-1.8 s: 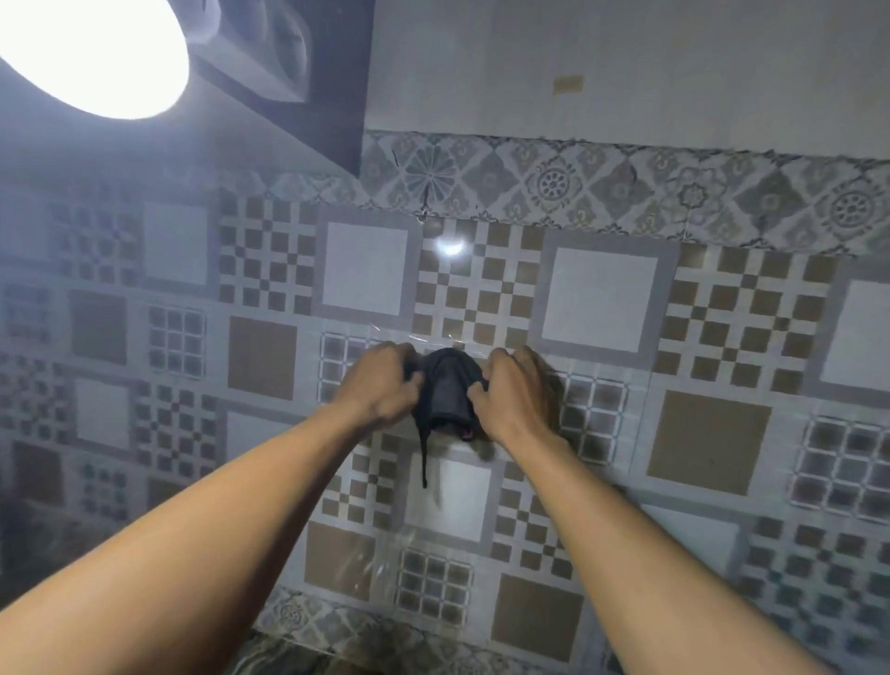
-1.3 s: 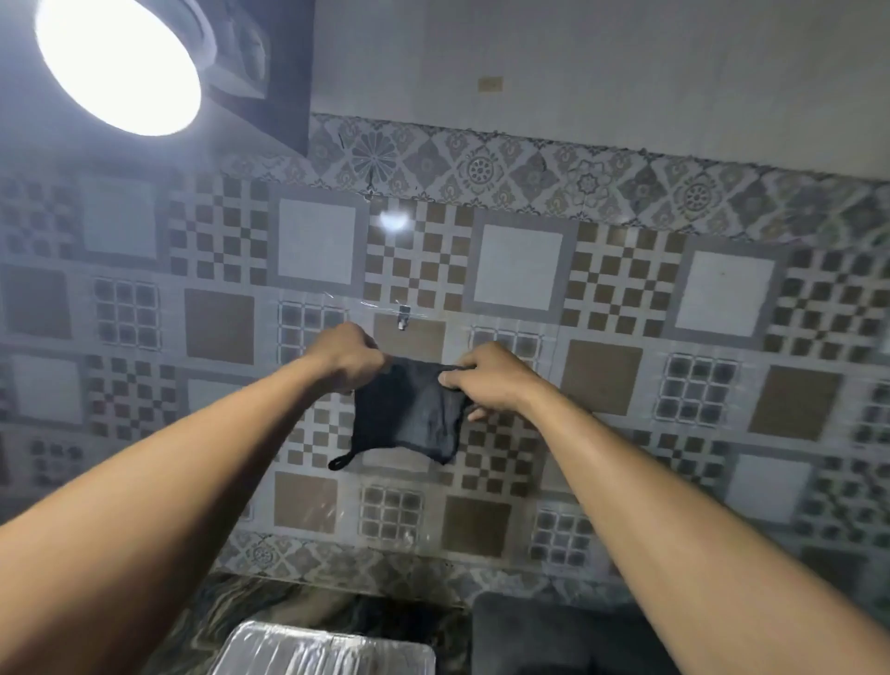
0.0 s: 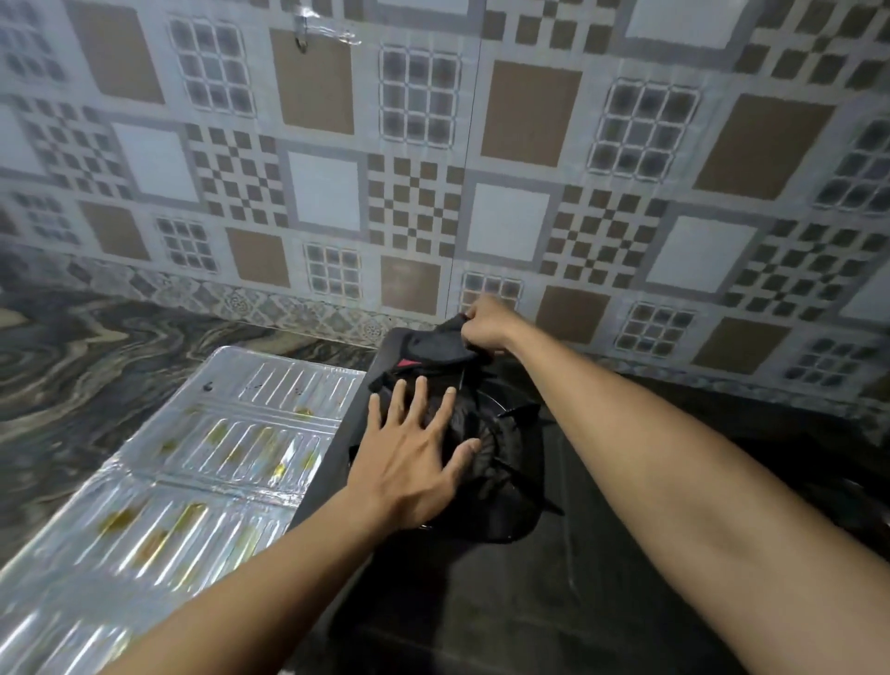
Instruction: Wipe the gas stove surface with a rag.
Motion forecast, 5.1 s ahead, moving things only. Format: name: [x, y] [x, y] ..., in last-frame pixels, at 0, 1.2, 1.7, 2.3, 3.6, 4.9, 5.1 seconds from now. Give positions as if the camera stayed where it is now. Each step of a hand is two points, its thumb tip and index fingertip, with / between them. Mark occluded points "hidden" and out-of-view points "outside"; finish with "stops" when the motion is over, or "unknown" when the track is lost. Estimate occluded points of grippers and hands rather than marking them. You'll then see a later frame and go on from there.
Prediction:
dark rag with red patch and loop: [435, 348] [483, 363] [528, 373] [647, 380] [563, 423] [559, 492] [556, 524]
left hand: [475, 436]/[452, 379] [503, 419]/[479, 369] [532, 431]/[519, 378] [545, 442]/[531, 385] [530, 444]/[524, 396] [527, 460]/[527, 416] [524, 460]/[526, 415]
right hand: [473, 339]/[466, 337] [502, 361]/[467, 340] [545, 374]/[523, 349] [648, 383]/[665, 366] [570, 440]/[556, 408] [572, 508]/[573, 468] [555, 551]/[556, 507]

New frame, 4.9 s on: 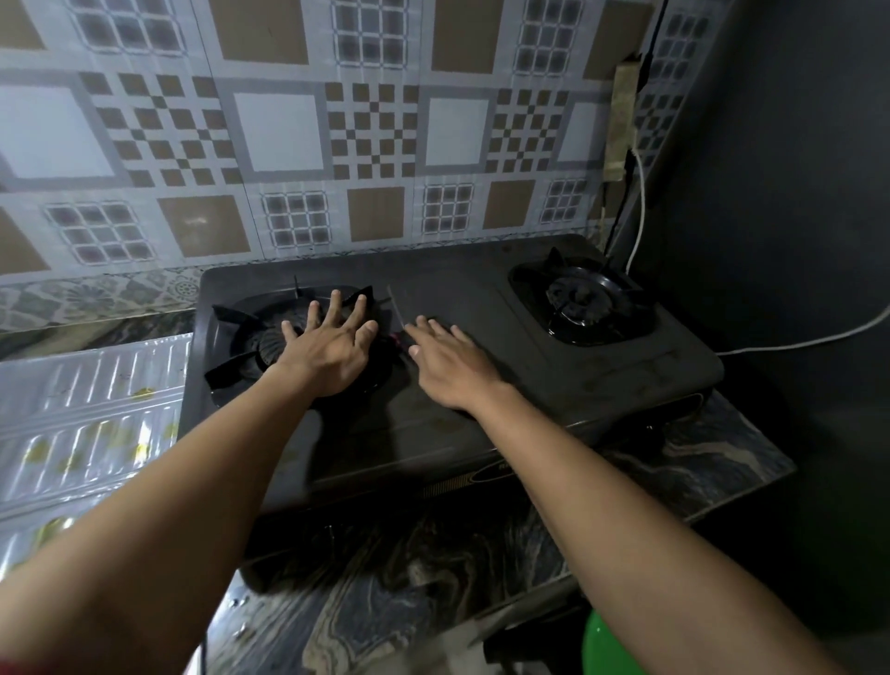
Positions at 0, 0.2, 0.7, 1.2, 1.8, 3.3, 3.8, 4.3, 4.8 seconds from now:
dark rag with red patch and loop: [405, 341] [407, 360] [498, 344] [408, 387] [514, 364] [670, 325] [640, 283] [591, 247] [541, 243]
left hand: [371, 325]/[362, 296] [369, 326]/[361, 296] [379, 336]/[377, 301] [375, 332]/[376, 304] [439, 340]/[422, 300] [544, 361]/[510, 309] [560, 344]/[509, 299] [537, 345]/[503, 290] [502, 334]/[475, 281]
right hand: [416, 345]/[410, 321] [411, 375]/[405, 351] [494, 362]/[495, 340] [397, 410]/[392, 380] [520, 379]/[521, 349] [683, 323]/[679, 308] [640, 283]/[633, 274] [591, 244]/[584, 233] [555, 244]/[537, 226]

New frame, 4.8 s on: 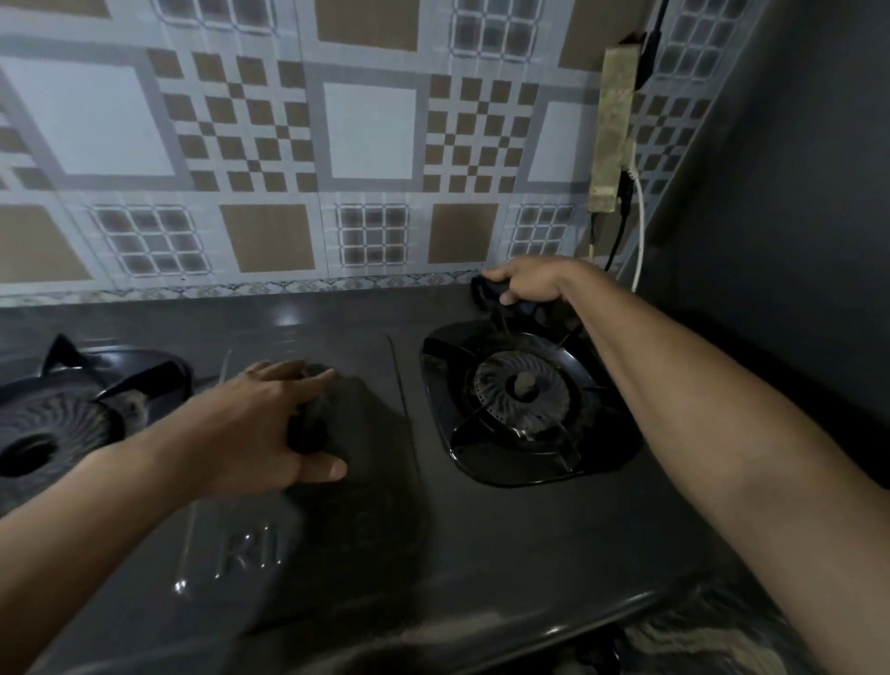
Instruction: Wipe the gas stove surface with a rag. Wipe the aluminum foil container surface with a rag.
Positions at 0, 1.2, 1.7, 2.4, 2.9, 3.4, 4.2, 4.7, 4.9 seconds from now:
dark rag with red patch and loop: [489, 292] [317, 346] [257, 492] outside outside outside hidden hidden outside
left hand: [350, 469]/[343, 361] [275, 451]/[276, 415] [46, 472]/[68, 388] outside/[36, 425] outside/[37, 411] outside unknown
right hand: [506, 297]/[487, 268] [354, 359]/[351, 368] [272, 502]/[260, 439] outside/[2, 604] outside outside unknown

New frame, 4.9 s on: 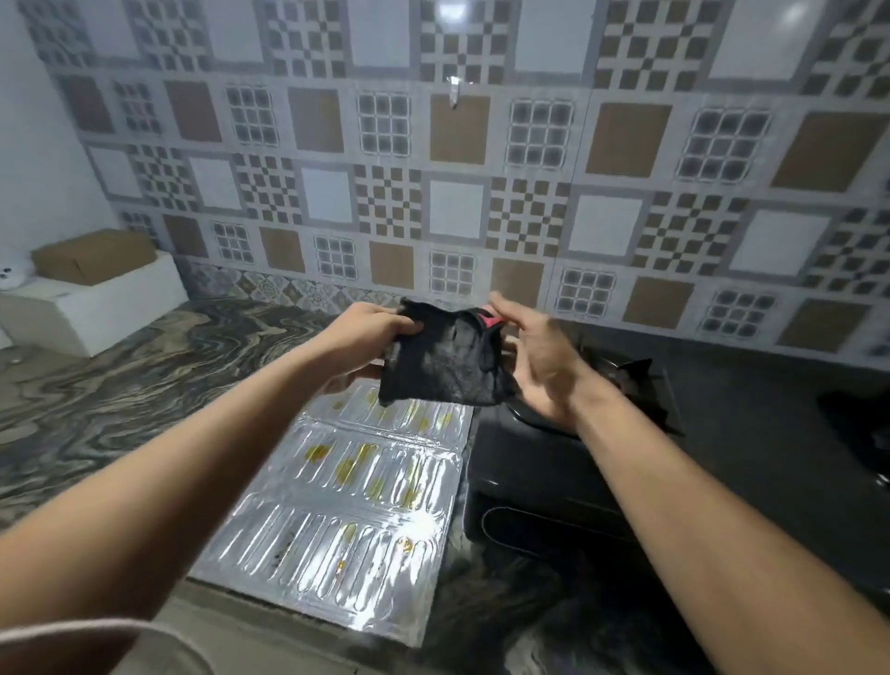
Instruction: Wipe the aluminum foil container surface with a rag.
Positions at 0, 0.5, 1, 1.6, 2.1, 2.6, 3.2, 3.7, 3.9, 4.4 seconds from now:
dark rag with red patch and loop: [444, 356] [378, 367] [380, 374] [378, 361] [375, 364] [365, 369] [395, 356] [390, 353] [407, 354] [447, 373]
left hand: [419, 325]/[427, 331] [362, 342]/[377, 342] [365, 355]/[364, 344] [346, 374]/[365, 337] [331, 384]/[361, 342] stops
right hand: [483, 310]/[462, 321] [390, 363]/[389, 346] [393, 363]/[395, 364] [372, 354]/[381, 338] [379, 362]/[374, 347] [346, 378]/[343, 363] [373, 353]/[382, 341] [382, 356]/[382, 345] [400, 356]/[406, 344] [437, 373]/[457, 366]

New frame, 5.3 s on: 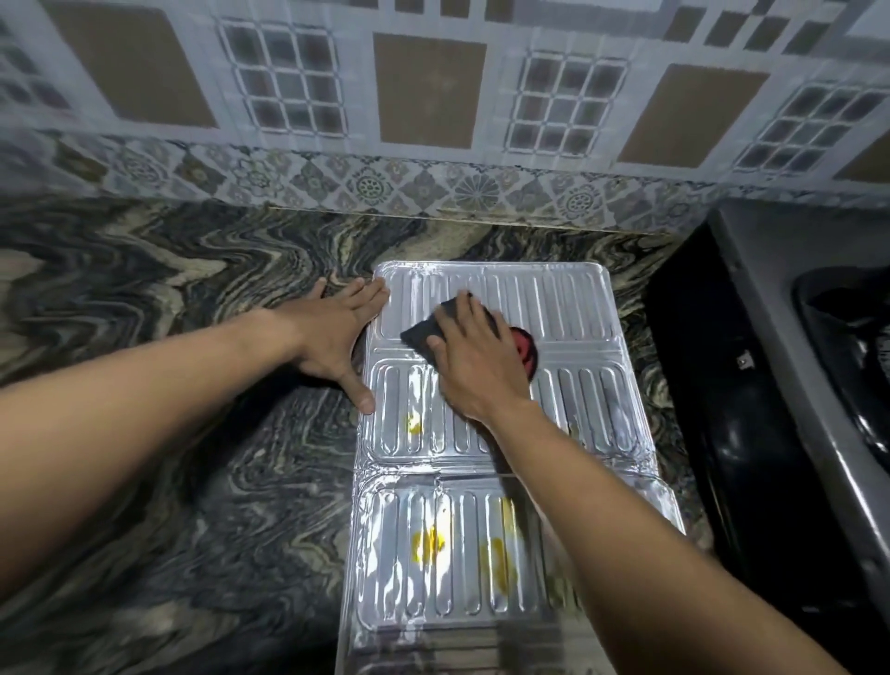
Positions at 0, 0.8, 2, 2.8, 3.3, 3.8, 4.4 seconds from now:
dark rag with red patch and loop: [462, 337] [547, 379] [453, 403] [573, 424] [588, 482] [558, 503] [412, 590]
left hand: [375, 412]/[386, 284] [380, 414]/[391, 292] [382, 504]/[397, 344] [376, 511]/[396, 347] [384, 514]/[410, 359] [369, 616]/[406, 440] [343, 621]/[402, 436]
right hand: [436, 333]/[441, 304] [535, 381]/[532, 346] [442, 417]/[435, 381] [580, 444]/[566, 404] [594, 511]/[589, 458] [548, 532]/[546, 467] [408, 630]/[365, 579]

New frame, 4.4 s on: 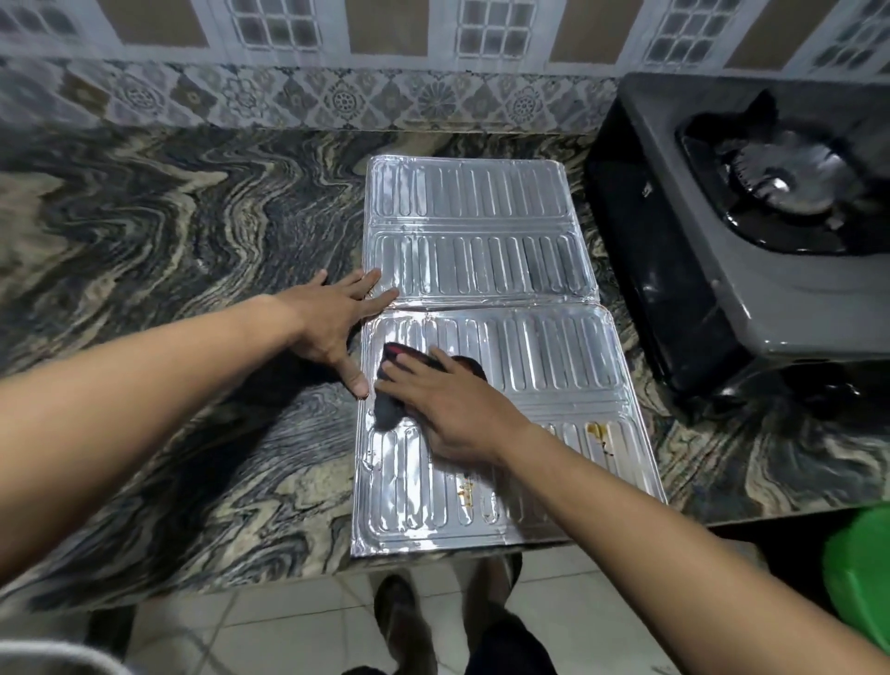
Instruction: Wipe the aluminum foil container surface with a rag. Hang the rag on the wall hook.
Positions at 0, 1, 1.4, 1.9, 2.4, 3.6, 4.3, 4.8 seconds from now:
dark rag with red patch and loop: [414, 379] [581, 396] [409, 412] [441, 472] [458, 458] [654, 527] [835, 360] outside
left hand: [365, 397]/[395, 283] [372, 399]/[407, 301] [368, 400]/[405, 303] [373, 403]/[406, 303] [400, 533]/[409, 378] [611, 574]/[595, 436] [799, 339]/[793, 297] outside
right hand: [414, 406]/[378, 373] [569, 414]/[579, 376] [397, 430]/[387, 390] [442, 501]/[421, 455] [456, 493]/[440, 445] [675, 509]/[639, 505] outside/[871, 335] outside

